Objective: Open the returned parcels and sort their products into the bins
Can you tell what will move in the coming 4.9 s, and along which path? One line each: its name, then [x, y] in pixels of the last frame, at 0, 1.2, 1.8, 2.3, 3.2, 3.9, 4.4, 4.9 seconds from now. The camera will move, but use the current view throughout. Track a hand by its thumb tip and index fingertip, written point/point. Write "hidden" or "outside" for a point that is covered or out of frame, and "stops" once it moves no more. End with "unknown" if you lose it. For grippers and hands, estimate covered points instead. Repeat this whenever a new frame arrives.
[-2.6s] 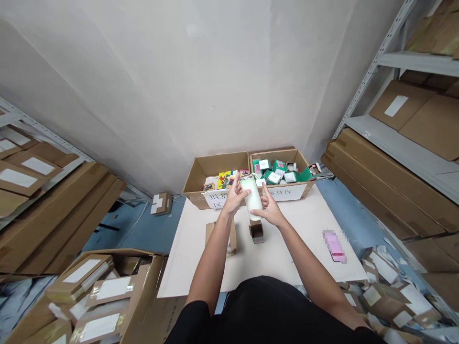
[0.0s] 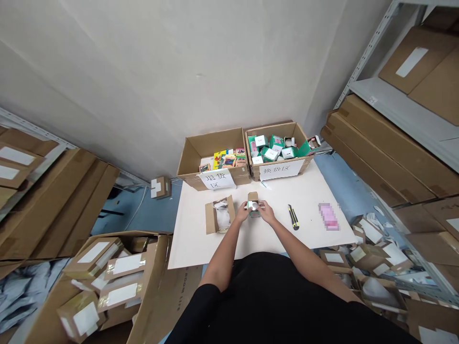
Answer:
green and pink product box with white top: [253, 207] [255, 207] [255, 147] stops
small open cardboard box with white wrapping: [220, 215] [220, 215] [220, 215] [220, 215] [228, 216] [450, 273] outside hidden
left hand: [252, 205]/[249, 201] [254, 207]/[251, 202] [249, 149]/[246, 139] [237, 165]/[234, 155] [223, 233]/[227, 232] [397, 280]/[405, 287] outside [392, 253]/[412, 243]
right hand: [258, 207]/[257, 205] [257, 207]/[257, 205] [257, 146]/[256, 141] [252, 167]/[253, 156] [236, 232]/[235, 232] [426, 308]/[420, 294] outside [426, 265]/[437, 249]

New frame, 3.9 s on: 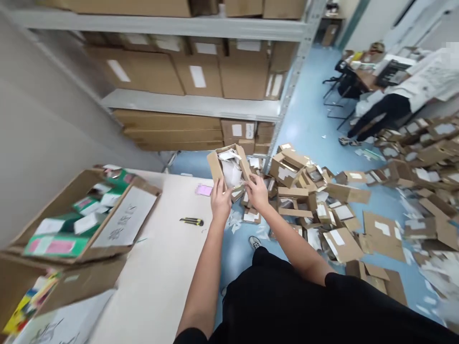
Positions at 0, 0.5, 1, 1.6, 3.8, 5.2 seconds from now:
small open cardboard box with white wrapping: [230, 168] [301, 159] hidden hidden hidden hidden
long taped cardboard parcel with white label: hidden hidden hidden hidden outside [140, 331]
left hand: [231, 193]/[235, 191] [295, 168]/[301, 159] [217, 186]/[214, 173] outside outside outside
right hand: [247, 187]/[242, 185] [314, 167]/[313, 161] [229, 173]/[223, 163] outside outside [157, 309]/[150, 285]

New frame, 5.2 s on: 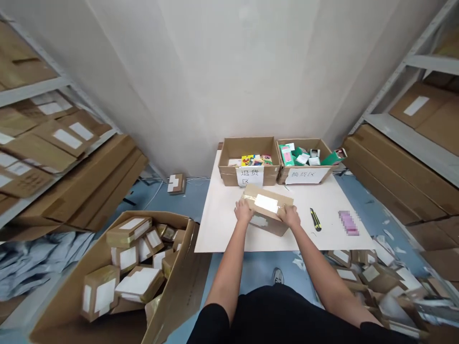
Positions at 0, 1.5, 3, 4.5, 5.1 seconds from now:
yellow and black utility knife: [316, 220] [307, 201] [282, 214] hidden [280, 215]
left hand: [254, 208]/[246, 199] [260, 205]/[253, 186] [260, 206]/[259, 186] stops
right hand: [277, 213]/[285, 202] [304, 206]/[305, 201] [285, 219]/[280, 211] unknown

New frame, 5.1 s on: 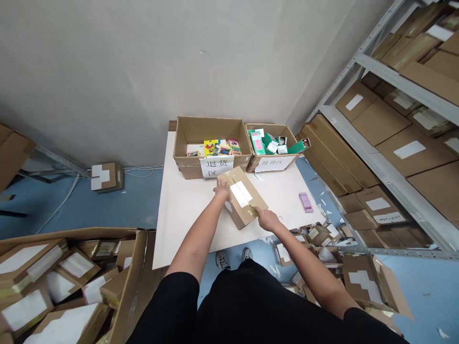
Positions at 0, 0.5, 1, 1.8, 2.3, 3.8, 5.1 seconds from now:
long taped cardboard parcel with white label: [242, 196] [243, 196] [242, 196] [249, 192] [250, 193] hidden [262, 191]
yellow and black utility knife: [255, 212] [271, 234] [276, 213] [281, 186] [276, 183] [279, 191] [277, 181]
left hand: [233, 204]/[227, 181] [233, 203]/[228, 181] [232, 204]/[231, 183] [251, 200]/[241, 186] [251, 198]/[241, 187] unknown
right hand: [260, 218]/[254, 208] [276, 235]/[270, 228] unknown

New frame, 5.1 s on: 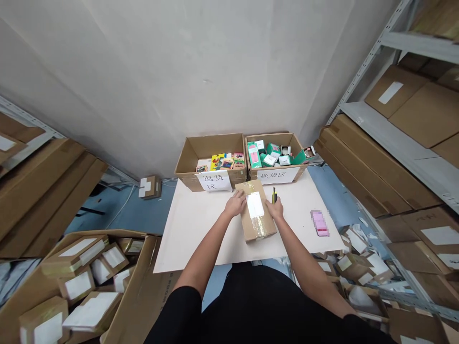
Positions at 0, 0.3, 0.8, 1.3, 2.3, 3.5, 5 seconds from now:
long taped cardboard parcel with white label: [255, 208] [252, 209] [231, 210] [235, 211] [236, 209] [232, 217] [233, 214]
yellow and black utility knife: [274, 198] [273, 214] [254, 191] [272, 215] [269, 218] [257, 224] [260, 212]
left hand: [244, 203]/[246, 197] [245, 206]/[246, 198] [229, 219]/[223, 212] [243, 213]/[238, 202] [231, 202]/[226, 194] [212, 223]/[219, 232] [227, 221]/[224, 198]
right hand: [265, 200]/[272, 200] [264, 217]/[272, 217] [248, 201]/[255, 194] [269, 209]/[269, 213] [262, 217]/[269, 217] [254, 214]/[255, 221] [256, 213]/[257, 204]

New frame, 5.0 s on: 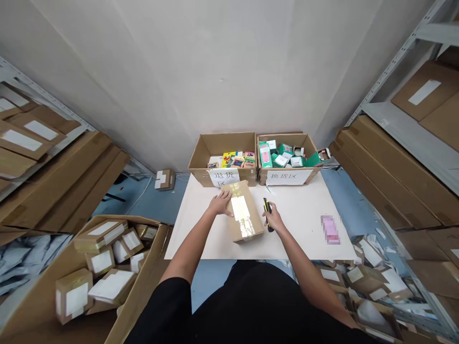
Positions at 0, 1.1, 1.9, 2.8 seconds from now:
long taped cardboard parcel with white label: [241, 210] [247, 210] [249, 206] [247, 205]
yellow and black utility knife: [268, 211] [242, 194] [278, 225] [283, 202]
left hand: [234, 217]/[233, 194] [245, 212]/[234, 195] [246, 211]/[235, 194] [244, 207]/[238, 198]
right hand: [263, 212]/[265, 203] [239, 199]/[238, 194] [280, 228]/[276, 218] [283, 201]/[284, 194]

